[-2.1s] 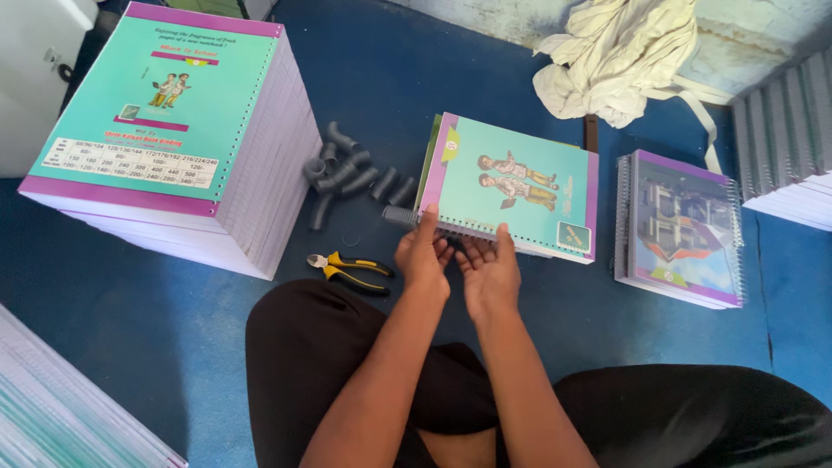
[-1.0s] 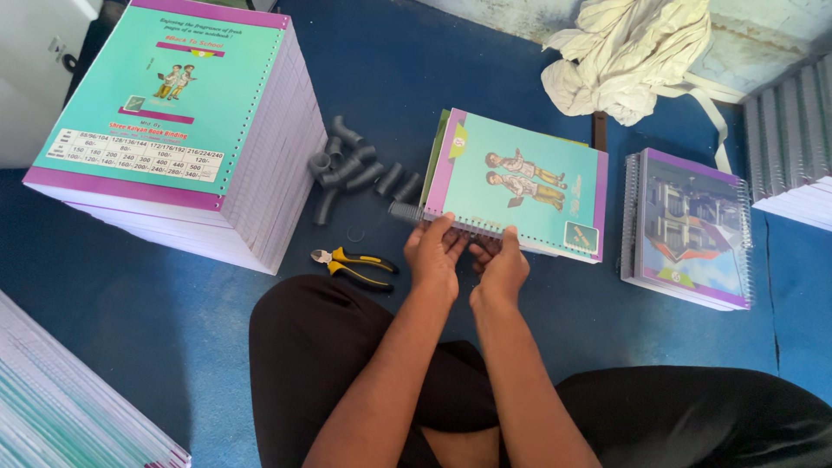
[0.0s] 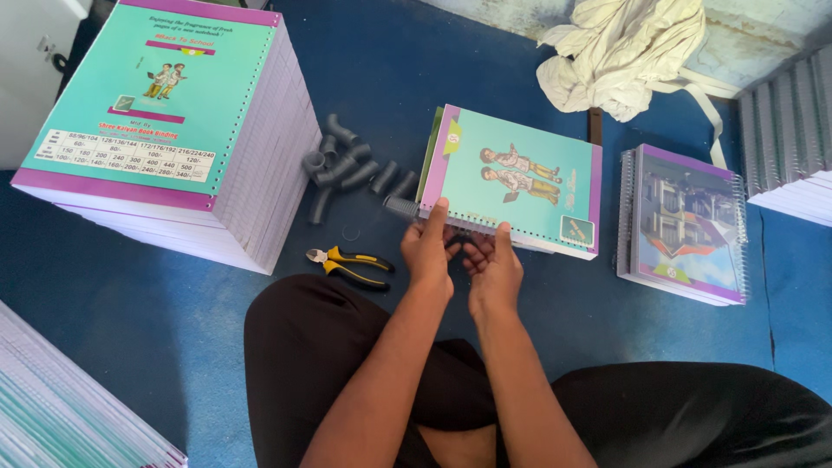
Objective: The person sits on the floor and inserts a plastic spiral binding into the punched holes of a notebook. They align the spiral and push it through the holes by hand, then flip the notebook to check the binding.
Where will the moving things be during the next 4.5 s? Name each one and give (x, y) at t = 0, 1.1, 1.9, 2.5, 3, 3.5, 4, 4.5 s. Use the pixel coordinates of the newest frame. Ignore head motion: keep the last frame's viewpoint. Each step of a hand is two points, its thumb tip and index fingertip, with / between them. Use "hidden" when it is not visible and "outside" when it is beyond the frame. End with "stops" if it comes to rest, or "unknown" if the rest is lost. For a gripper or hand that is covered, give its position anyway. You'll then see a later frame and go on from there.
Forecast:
left hand: (442, 203)/(439, 220) (449, 209)/(443, 214) (445, 207)/(441, 213) (454, 212)/(448, 210) (464, 221)/(458, 216) (468, 216)/(458, 224) (464, 222)/(454, 218) (469, 229)/(452, 211)

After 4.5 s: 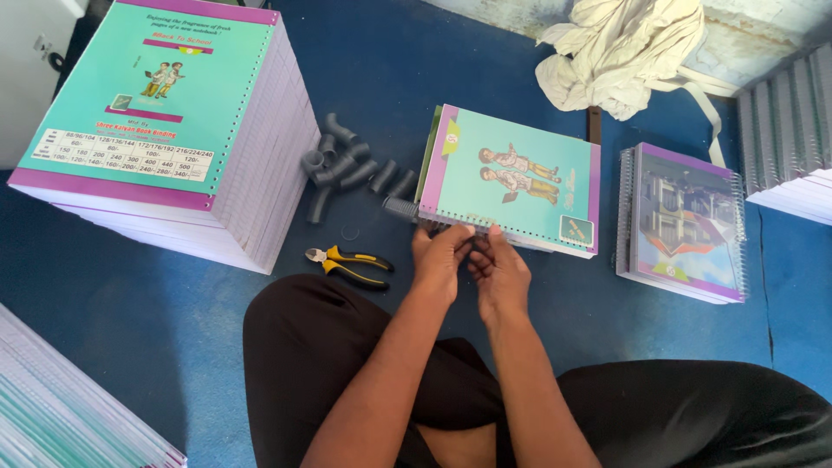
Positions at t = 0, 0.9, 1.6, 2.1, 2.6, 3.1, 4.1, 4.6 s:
left hand: (468, 228)/(451, 210) (464, 221)/(456, 214) (448, 217)/(446, 208) (450, 206)/(443, 225) (449, 208)/(441, 215) (458, 210)/(447, 215) (452, 211)/(447, 210) (453, 217)/(450, 214)
right hand: (496, 229)/(485, 237) (507, 228)/(488, 235) (508, 225)/(493, 232) (507, 232)/(491, 229) (510, 224)/(492, 231) (509, 228)/(492, 229) (507, 233)/(502, 237) (508, 228)/(488, 240)

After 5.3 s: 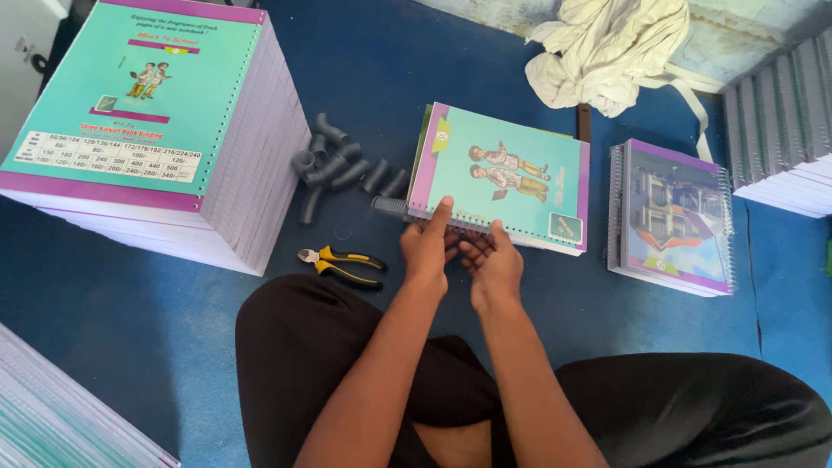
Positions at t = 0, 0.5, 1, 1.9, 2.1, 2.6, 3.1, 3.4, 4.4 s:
left hand: (448, 201)/(445, 215) (449, 211)/(443, 210) (434, 206)/(437, 205) (440, 211)/(437, 216) (438, 202)/(434, 218) (433, 211)/(432, 211) (430, 205)/(431, 207) (441, 208)/(434, 215) (442, 203)/(436, 221)
right hand: (499, 222)/(480, 226) (496, 217)/(485, 219) (488, 217)/(487, 225) (486, 214)/(480, 230) (492, 221)/(484, 220) (497, 217)/(480, 232) (507, 224)/(484, 230) (505, 229)/(489, 229) (485, 236)/(491, 220)

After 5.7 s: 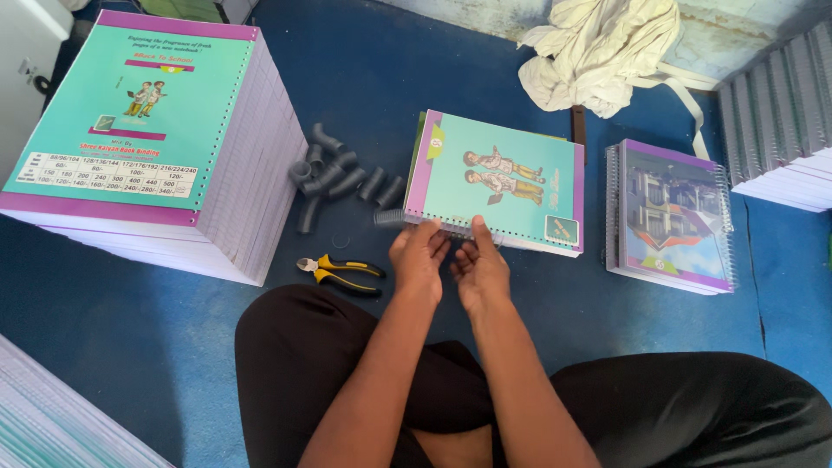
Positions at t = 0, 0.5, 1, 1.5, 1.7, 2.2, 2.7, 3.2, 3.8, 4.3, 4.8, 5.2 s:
left hand: (433, 221)/(431, 214) (424, 209)/(431, 220) (428, 207)/(421, 227) (422, 220)/(422, 219) (425, 219)/(424, 219) (426, 210)/(430, 215) (436, 218)/(437, 216) (428, 218)/(430, 217) (438, 210)/(435, 227) (427, 214)/(425, 223) (411, 206)/(419, 211) (421, 213)/(415, 224)
right hand: (478, 221)/(473, 235) (469, 230)/(474, 226) (477, 225)/(469, 228) (476, 217)/(467, 232) (478, 216)/(467, 232) (474, 223)/(471, 227) (506, 223)/(481, 226) (505, 220)/(476, 236) (480, 234)/(484, 224) (490, 217)/(481, 222) (474, 228)/(480, 227) (489, 214)/(479, 224)

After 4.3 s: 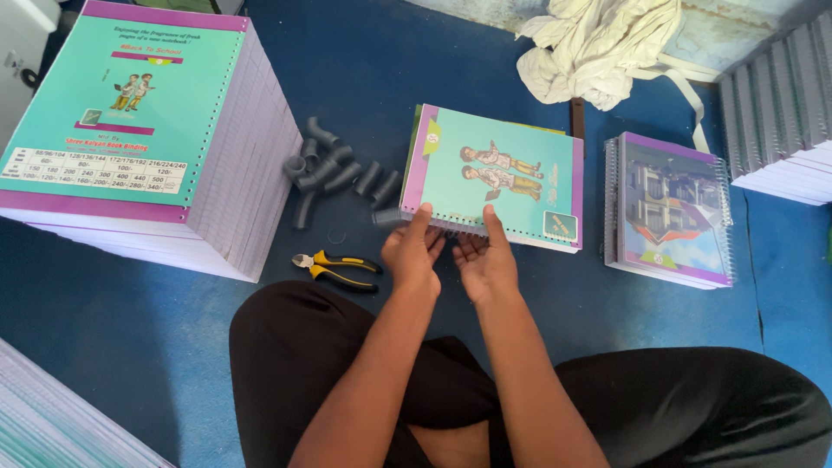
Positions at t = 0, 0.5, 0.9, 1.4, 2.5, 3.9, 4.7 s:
left hand: (426, 211)/(424, 219) (410, 203)/(418, 207) (420, 210)/(414, 221) (426, 202)/(425, 207) (426, 213)/(422, 214) (434, 200)/(427, 216) (436, 209)/(429, 218)
right hand: (490, 213)/(481, 219) (474, 224)/(480, 224) (489, 211)/(479, 221) (475, 228)/(480, 226) (489, 213)/(480, 230) (485, 228)/(483, 219) (492, 218)/(477, 222)

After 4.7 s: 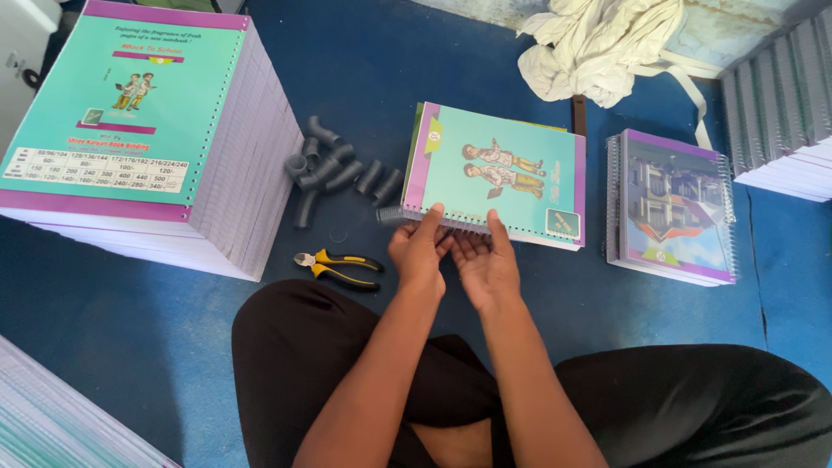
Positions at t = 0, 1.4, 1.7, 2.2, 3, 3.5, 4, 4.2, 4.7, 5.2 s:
left hand: (437, 207)/(430, 216) (420, 211)/(420, 211) (424, 201)/(418, 221) (425, 208)/(423, 212) (446, 207)/(441, 222) (432, 216)/(425, 219) (434, 205)/(433, 220) (419, 208)/(428, 208) (434, 209)/(428, 216) (464, 227)/(453, 215)
right hand: (494, 216)/(479, 220) (486, 212)/(478, 229) (488, 213)/(468, 227) (516, 220)/(493, 227) (503, 235)/(495, 226) (506, 225)/(497, 235) (519, 225)/(500, 225) (520, 226)/(498, 229) (503, 227)/(494, 221) (497, 220)/(490, 230)

